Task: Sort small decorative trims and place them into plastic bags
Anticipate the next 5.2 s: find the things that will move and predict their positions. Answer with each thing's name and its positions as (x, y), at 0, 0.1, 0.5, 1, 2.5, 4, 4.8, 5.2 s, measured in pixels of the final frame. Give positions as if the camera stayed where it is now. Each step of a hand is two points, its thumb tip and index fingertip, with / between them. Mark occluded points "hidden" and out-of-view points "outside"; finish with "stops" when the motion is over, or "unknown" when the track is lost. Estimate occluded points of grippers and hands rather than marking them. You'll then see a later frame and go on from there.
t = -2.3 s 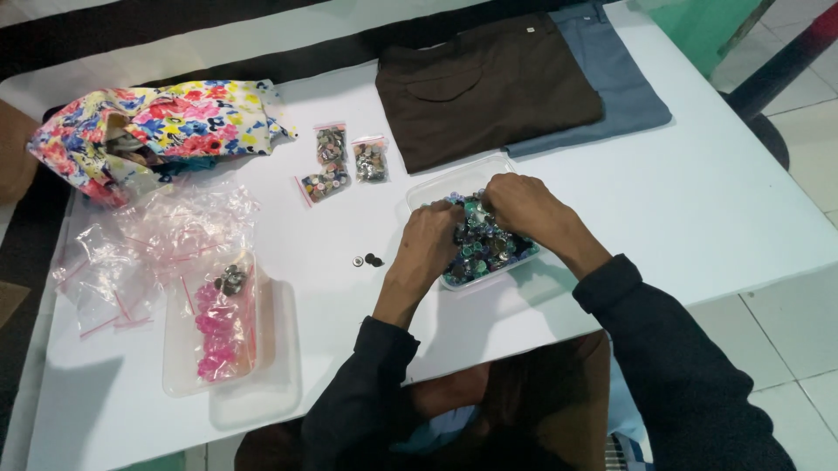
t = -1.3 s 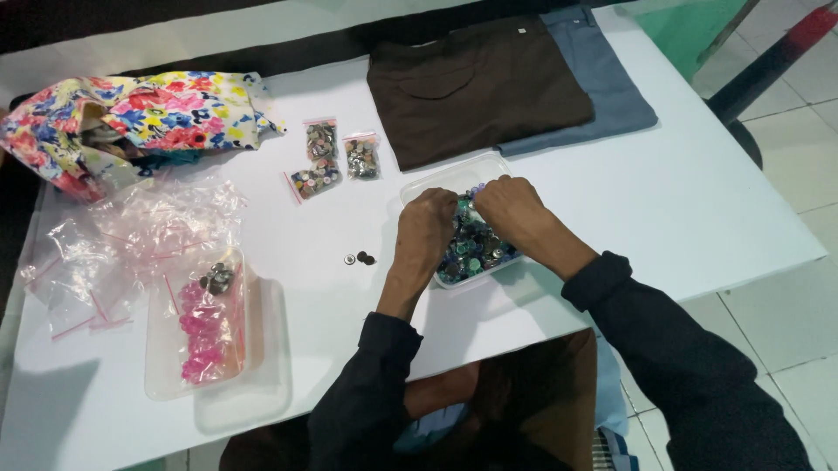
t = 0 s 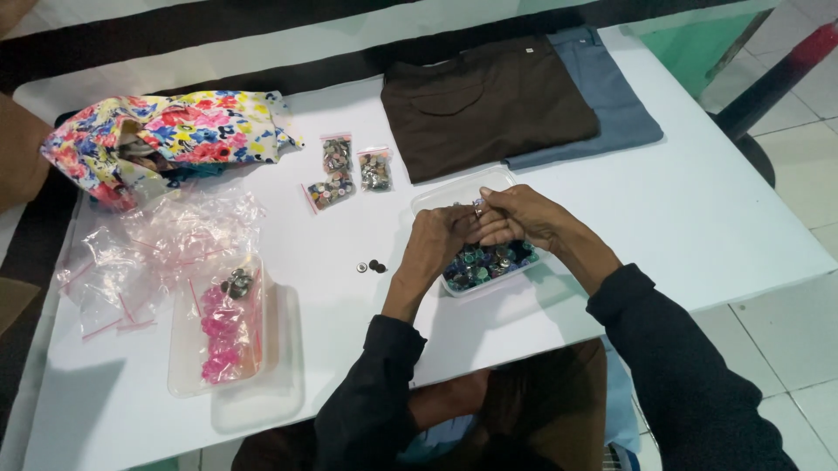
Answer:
small shiny metal buttons: (477, 209) (477, 209) (483, 213) (481, 213) (480, 208) (370, 277) stops
left hand: (469, 220)/(480, 209) (471, 220)/(481, 211) (473, 218)/(484, 208) (474, 219)/(484, 207) (476, 204)/(482, 198) (361, 293)/(365, 273) (365, 287)/(359, 267) (427, 256)/(422, 236)
right hand: (475, 191)/(475, 218) (476, 195)/(475, 218) (480, 208)/(470, 220) (484, 211)/(476, 217) (488, 213)/(485, 205) (376, 289)/(371, 283) (379, 281)/(377, 258) (447, 233)/(444, 225)

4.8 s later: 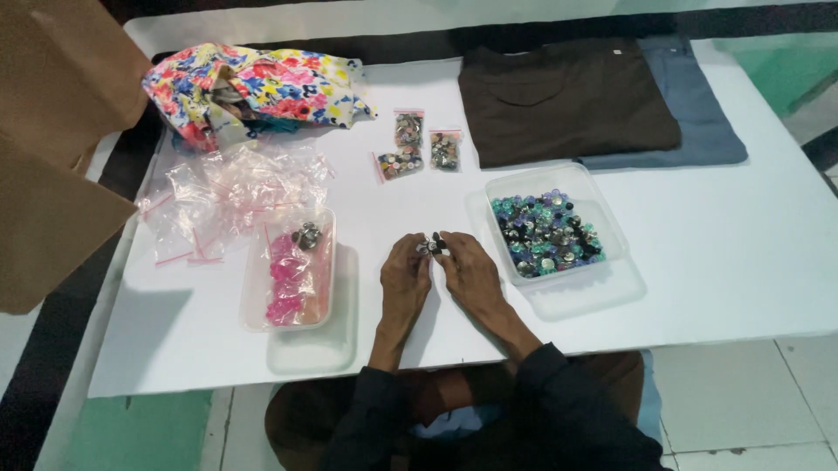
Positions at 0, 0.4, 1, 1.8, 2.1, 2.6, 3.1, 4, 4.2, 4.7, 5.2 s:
small dark metal buttons: hidden hidden hidden hidden hidden (566, 203) (555, 203) (573, 193) (575, 193) (575, 195) (435, 259)
left hand: (426, 259)/(424, 239) (500, 237)/(500, 216) (523, 237)/(542, 216) (547, 231)/(548, 230) (545, 236)/(540, 231) (565, 211)/(572, 200) (552, 208)/(560, 200) (572, 208)/(579, 191) (574, 205)/(581, 194) (568, 206)/(579, 201) (429, 265)/(436, 263)
right hand: (440, 256)/(442, 233) (528, 216)/(527, 207) (577, 224)/(566, 218) (589, 220)/(581, 216) (568, 224)/(563, 220) (571, 210)/(559, 209) (569, 222)/(569, 221) (578, 196)/(565, 195) (580, 198)/(567, 195) (584, 204)/(578, 191) (441, 260)/(437, 252)

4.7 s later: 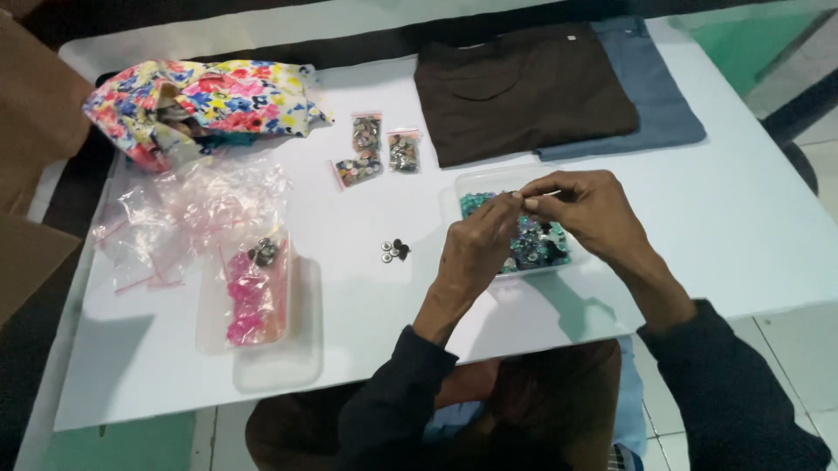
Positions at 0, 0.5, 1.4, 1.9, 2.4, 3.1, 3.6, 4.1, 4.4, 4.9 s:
small dark metal buttons: (520, 198) (394, 270) stops
left hand: (515, 209)/(525, 204) (388, 276)/(394, 274) (387, 278)/(383, 264) (391, 279)/(378, 257) (389, 275)/(381, 259) (390, 280)/(384, 263) (395, 274)/(390, 261) (498, 232)/(505, 230) (497, 234)/(504, 234) (497, 208)/(508, 213)
right hand: (528, 207)/(523, 193) (400, 270)/(395, 263) (406, 274)/(404, 262) (402, 276)/(406, 256) (403, 275)/(407, 256) (405, 275)/(408, 257) (412, 280)/(409, 267) (525, 238)/(523, 231) (520, 235)/(524, 237) (546, 206)/(534, 200)

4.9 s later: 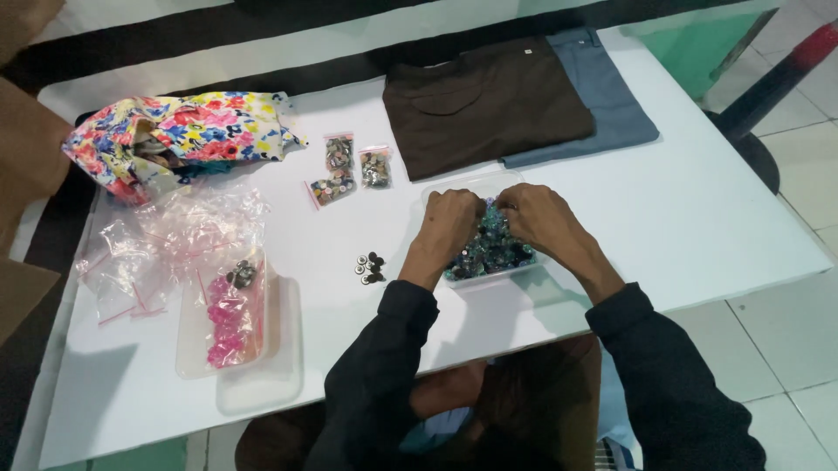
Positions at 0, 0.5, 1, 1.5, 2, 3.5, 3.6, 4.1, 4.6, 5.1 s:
small clear zip bag: hidden hidden hidden hidden hidden hidden hidden hidden (285, 200) (345, 256)
left hand: (465, 213)/(476, 218) (481, 214)/(490, 211) (362, 270)/(364, 267) (361, 294)/(354, 285) (353, 298)/(351, 294) (238, 221)/(255, 219) (244, 222)/(258, 220) (246, 222)/(250, 204) (268, 186)/(268, 179) (320, 256)/(322, 250)
right hand: (508, 208)/(498, 203) (508, 205)/(505, 198) (382, 291)/(385, 282) (380, 289)/(385, 275) (368, 290)/(371, 285) (273, 214)/(277, 213) (274, 214)/(276, 213) (282, 219)/(274, 211) (287, 177)/(288, 162) (362, 253)/(358, 246)

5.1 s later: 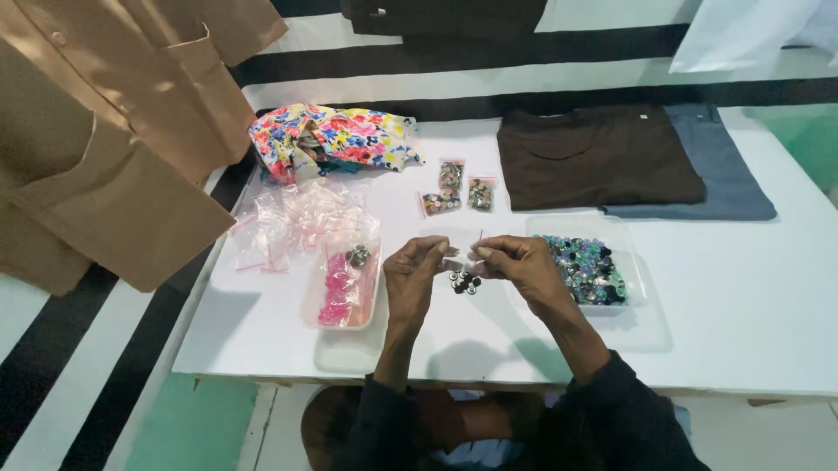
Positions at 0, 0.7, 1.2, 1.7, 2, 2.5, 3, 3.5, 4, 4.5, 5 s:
small clear zip bag: (463, 249) (467, 262) (461, 267) (472, 269) (473, 277) (478, 291) (484, 294) (450, 271) (438, 273) stops
left hand: (446, 243)/(446, 239) (469, 267)/(464, 256) (454, 268)/(454, 269) (476, 281)/(462, 278) (471, 292)/(468, 294) (460, 294)/(468, 293) (476, 313)/(479, 306) (441, 276)/(441, 273) (426, 286)/(429, 280) (428, 284)/(427, 279) (438, 284)/(434, 274)
right hand: (478, 249)/(473, 244) (469, 266)/(458, 261) (477, 268)/(479, 254) (477, 291)/(469, 295) (485, 295)/(471, 295) (498, 306)/(494, 304) (502, 305)/(497, 309) (476, 273)/(463, 241) (481, 281)/(471, 272) (478, 279)/(475, 270) (451, 268)/(442, 257)

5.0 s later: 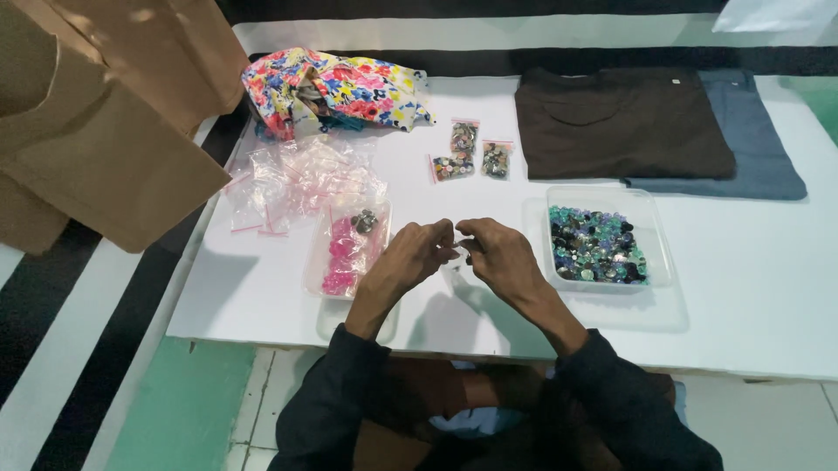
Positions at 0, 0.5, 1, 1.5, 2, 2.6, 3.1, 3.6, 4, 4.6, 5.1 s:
small clear zip bag: (456, 251) (441, 244) (442, 242) (448, 247) (453, 247) (439, 237) (442, 238) (452, 244) (438, 238) (440, 242) (448, 247)
left hand: (452, 258)/(449, 247) (431, 248)/(429, 239) (434, 244)/(433, 236) (447, 244)/(443, 237) (448, 242)/(443, 237) (432, 236)/(427, 233) (435, 238)/(429, 234) (446, 237)/(442, 232) (428, 236)/(424, 231) (436, 238)/(429, 235) (447, 238)/(446, 230)
right hand: (468, 241)/(459, 229) (490, 260)/(471, 239) (487, 255)/(473, 246) (469, 232)/(456, 222) (459, 235)/(447, 219) (474, 271)/(464, 264) (482, 263)/(478, 252) (453, 225)/(447, 213) (470, 223)/(470, 209) (478, 261)/(472, 257) (455, 228)/(445, 209)

